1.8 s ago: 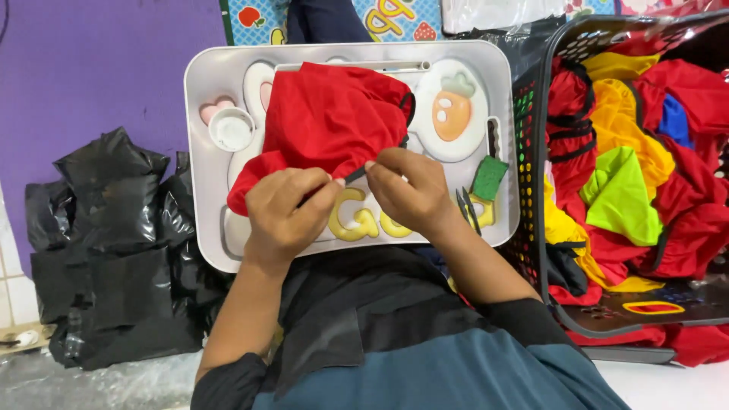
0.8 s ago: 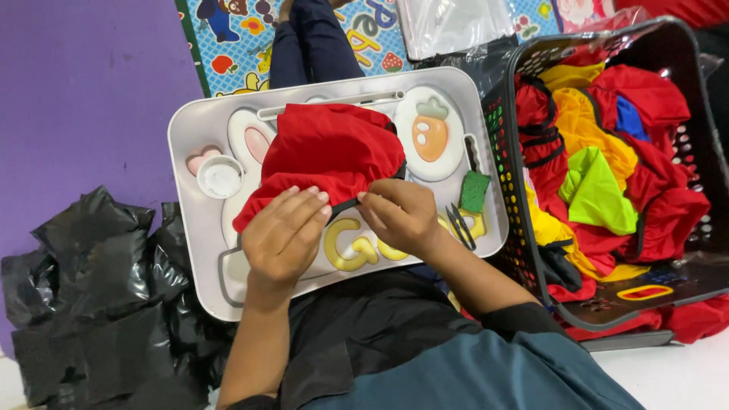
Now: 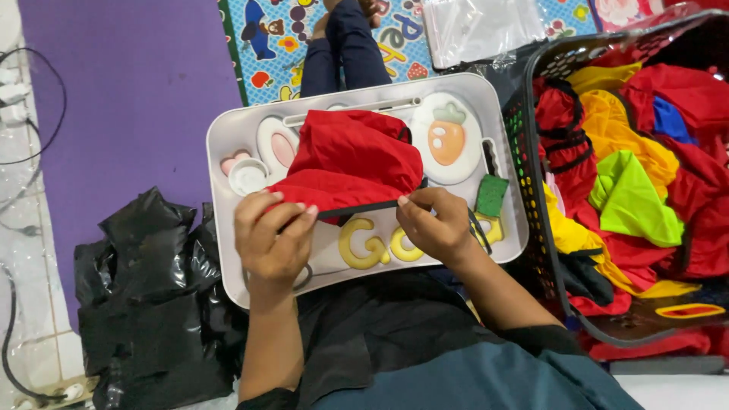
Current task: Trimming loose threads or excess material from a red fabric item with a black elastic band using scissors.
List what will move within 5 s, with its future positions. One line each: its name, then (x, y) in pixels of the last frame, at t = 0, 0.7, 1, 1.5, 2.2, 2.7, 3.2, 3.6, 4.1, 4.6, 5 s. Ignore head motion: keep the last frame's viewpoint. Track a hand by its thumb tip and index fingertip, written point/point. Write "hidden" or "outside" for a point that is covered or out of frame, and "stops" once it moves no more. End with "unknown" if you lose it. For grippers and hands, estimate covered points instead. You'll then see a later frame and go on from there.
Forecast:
red fabric item with black elastic trim: (351, 163) (353, 163) (356, 163) (352, 165) (352, 183) (359, 175) (356, 180) (345, 186) (356, 189) (346, 205) (344, 184)
left hand: (317, 203)/(317, 213) (334, 203)/(333, 218) (336, 201)/(333, 220) (303, 188)/(311, 202) (281, 200)/(288, 214) (328, 209)/(330, 201) (306, 202)/(299, 217) (277, 231)/(277, 254) (297, 211)/(299, 207) (295, 232)/(280, 233) (345, 224)/(346, 213)
right hand: (402, 195)/(402, 206) (395, 198)/(397, 206) (393, 196)/(392, 202) (431, 166)/(433, 180) (419, 177)/(419, 176) (386, 194)/(396, 180) (403, 183)/(405, 192) (427, 183)/(434, 196) (409, 183)/(409, 186) (395, 192)/(397, 187) (364, 209)/(378, 191)

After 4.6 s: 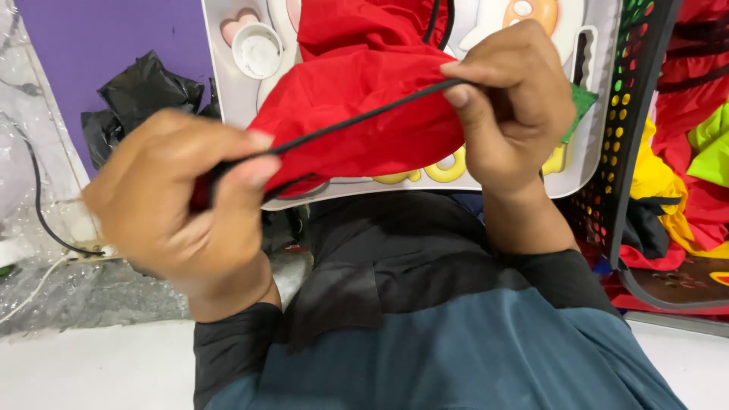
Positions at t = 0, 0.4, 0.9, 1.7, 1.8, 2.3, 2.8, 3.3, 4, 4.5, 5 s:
red fabric item with black elastic trim: (364, 97) (368, 58) (373, 80) (374, 95) (373, 96) (381, 107) (366, 97) (364, 82) (357, 94) (371, 95) (311, 67)
left hand: (279, 136)/(259, 133) (364, 124)/(365, 109) (309, 116)/(314, 126) (309, 132)/(295, 160) (294, 125)/(279, 161) (298, 116)/(305, 117) (305, 103)/(308, 86) (287, 95)/(284, 131) (278, 128)/(276, 123) (275, 120)/(278, 118) (360, 109)/(358, 99)
right hand: (445, 82)/(450, 74) (394, 102)/(418, 77) (462, 59)/(468, 65) (511, 68)/(506, 73) (521, 67)/(513, 71) (497, 65)/(493, 68) (431, 67)/(455, 47) (470, 47)/(474, 65) (467, 100)/(475, 96) (509, 42)/(508, 48) (401, 105)/(413, 74)

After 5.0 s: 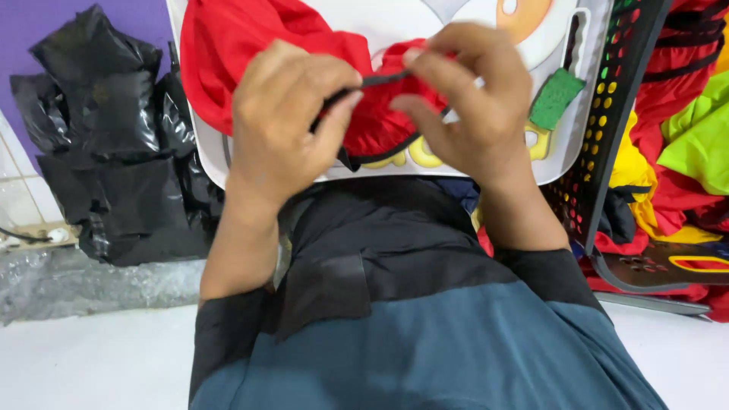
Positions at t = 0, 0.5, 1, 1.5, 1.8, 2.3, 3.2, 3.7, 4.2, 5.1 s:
red fabric item with black elastic trim: (302, 46) (325, 72) (326, 75) (334, 78) (335, 74) (333, 70) (320, 74) (318, 76) (337, 67) (310, 73)
left hand: (354, 95)/(354, 85) (318, 97)/(311, 108) (327, 110)/(312, 125) (331, 102)/(335, 112) (332, 106)/(344, 92) (335, 109)/(330, 108) (320, 119)/(309, 142) (330, 110)/(329, 120) (347, 105)/(342, 98) (345, 105)/(324, 97)
right hand: (395, 92)/(411, 60) (435, 64)/(440, 81) (474, 58)/(480, 76) (441, 75)/(448, 82) (436, 74)/(447, 82) (431, 74)/(438, 85) (439, 71)/(449, 85) (382, 113)/(402, 92) (380, 111)/(382, 101) (510, 166)/(540, 165)

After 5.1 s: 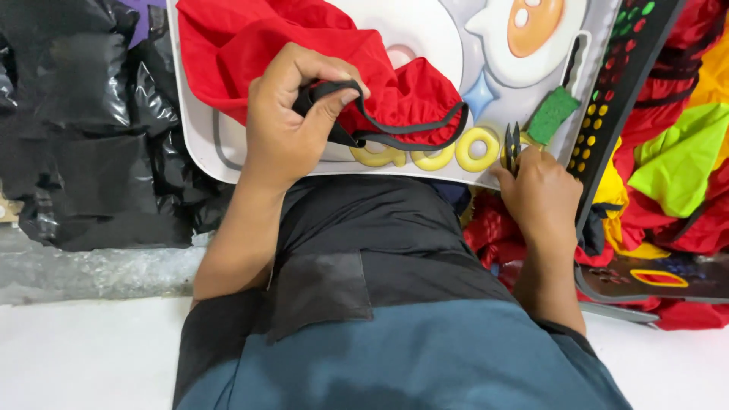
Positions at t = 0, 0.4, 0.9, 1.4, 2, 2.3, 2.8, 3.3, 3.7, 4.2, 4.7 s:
red fabric item with black elastic trim: (325, 51) (310, 49) (308, 56) (309, 58) (306, 65) (306, 65) (310, 66) (312, 60) (329, 60) (332, 60) (326, 64)
black thread snips: (513, 149) (509, 150) (484, 161) (420, 131) (388, 132) (397, 127) (399, 129) (399, 130) (404, 139) (398, 140) (395, 144)
left hand: (359, 93)/(338, 81) (348, 94)/(334, 81) (351, 108)/(341, 93) (364, 124)/(361, 106) (361, 128)/(364, 113) (360, 129)/(361, 114) (360, 128)/(361, 116) (366, 125)/(363, 118) (370, 121)/(365, 122) (374, 121)/(370, 125) (381, 118)/(359, 117)
right hand: (500, 167)/(529, 169) (501, 175)/(527, 173) (483, 184)/(490, 155) (411, 145)/(415, 110) (385, 148)/(390, 117) (393, 142)/(397, 114) (394, 146)/(397, 114) (397, 142)/(400, 117) (397, 149)/(402, 120) (391, 149)/(398, 127) (395, 151)/(403, 122)

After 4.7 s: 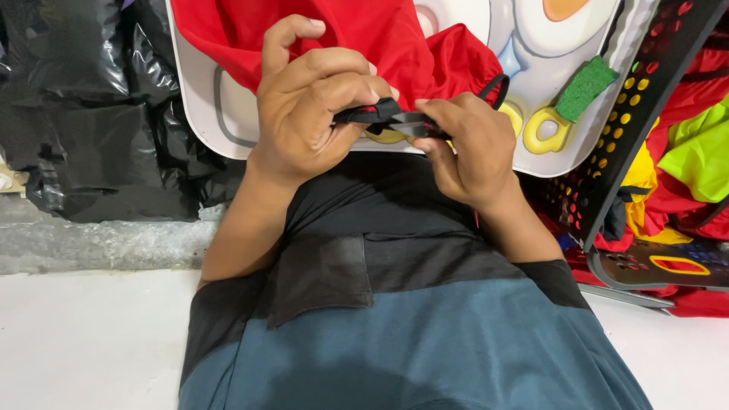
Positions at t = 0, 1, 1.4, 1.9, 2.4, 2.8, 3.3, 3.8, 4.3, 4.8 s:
red fabric item with black elastic trim: (342, 32) (347, 33) (352, 31) (352, 32) (364, 27) (374, 32) (366, 37) (365, 35) (359, 33) (356, 36)
black thread snips: (416, 126) (426, 112) (424, 119) (433, 124) (446, 119) (459, 92) (457, 84) (437, 94) (424, 104) (415, 111)
left hand: (399, 96)/(376, 94) (390, 78)/(380, 85) (393, 78)/(381, 85) (394, 81)/(379, 91) (393, 98)/(380, 92) (385, 92)/(384, 88) (376, 98)/(384, 98) (382, 106)/(378, 96) (386, 108)/(397, 93) (380, 127)/(393, 107)
right hand: (411, 133)/(422, 101) (424, 121)/(439, 95) (415, 128)/(426, 104) (417, 128)/(430, 97) (424, 132)/(447, 98) (423, 91)/(427, 91) (422, 86)/(421, 89) (416, 106)/(429, 74) (419, 120)/(431, 86) (413, 127)/(425, 95)

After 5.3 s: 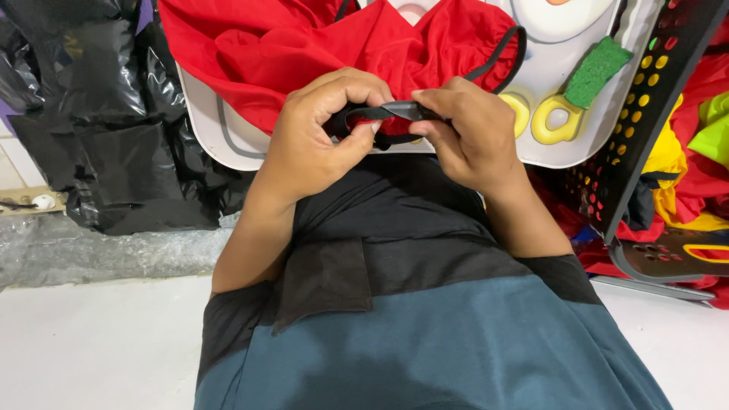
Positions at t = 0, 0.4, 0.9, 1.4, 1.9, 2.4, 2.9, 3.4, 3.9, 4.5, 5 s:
red fabric item with black elastic trim: (336, 46) (334, 44) (335, 43) (341, 40) (340, 40) (341, 41) (348, 43) (347, 48) (367, 40) (348, 44) (342, 51)
black thread snips: (410, 110) (414, 104) (403, 105) (438, 97) (406, 113) (403, 109) (423, 100) (417, 110) (420, 110) (445, 84) (476, 75)
left hand: (369, 132)/(381, 111) (372, 125)/(381, 102) (373, 122)/(380, 96) (373, 119)/(382, 96) (379, 121)/(385, 92) (382, 121)/(385, 89) (378, 123)/(387, 100) (373, 131)/(383, 110) (370, 131)/(385, 110) (383, 117)/(386, 107) (403, 153)/(384, 102)
right hand: (409, 125)/(420, 97) (414, 117)/(427, 91) (407, 113)/(418, 91) (424, 109)/(447, 82) (408, 118)/(428, 97) (403, 117)/(422, 96) (419, 111)/(433, 88) (412, 122)/(425, 95) (415, 126)/(429, 101) (413, 100)/(417, 86) (425, 102)/(431, 68)

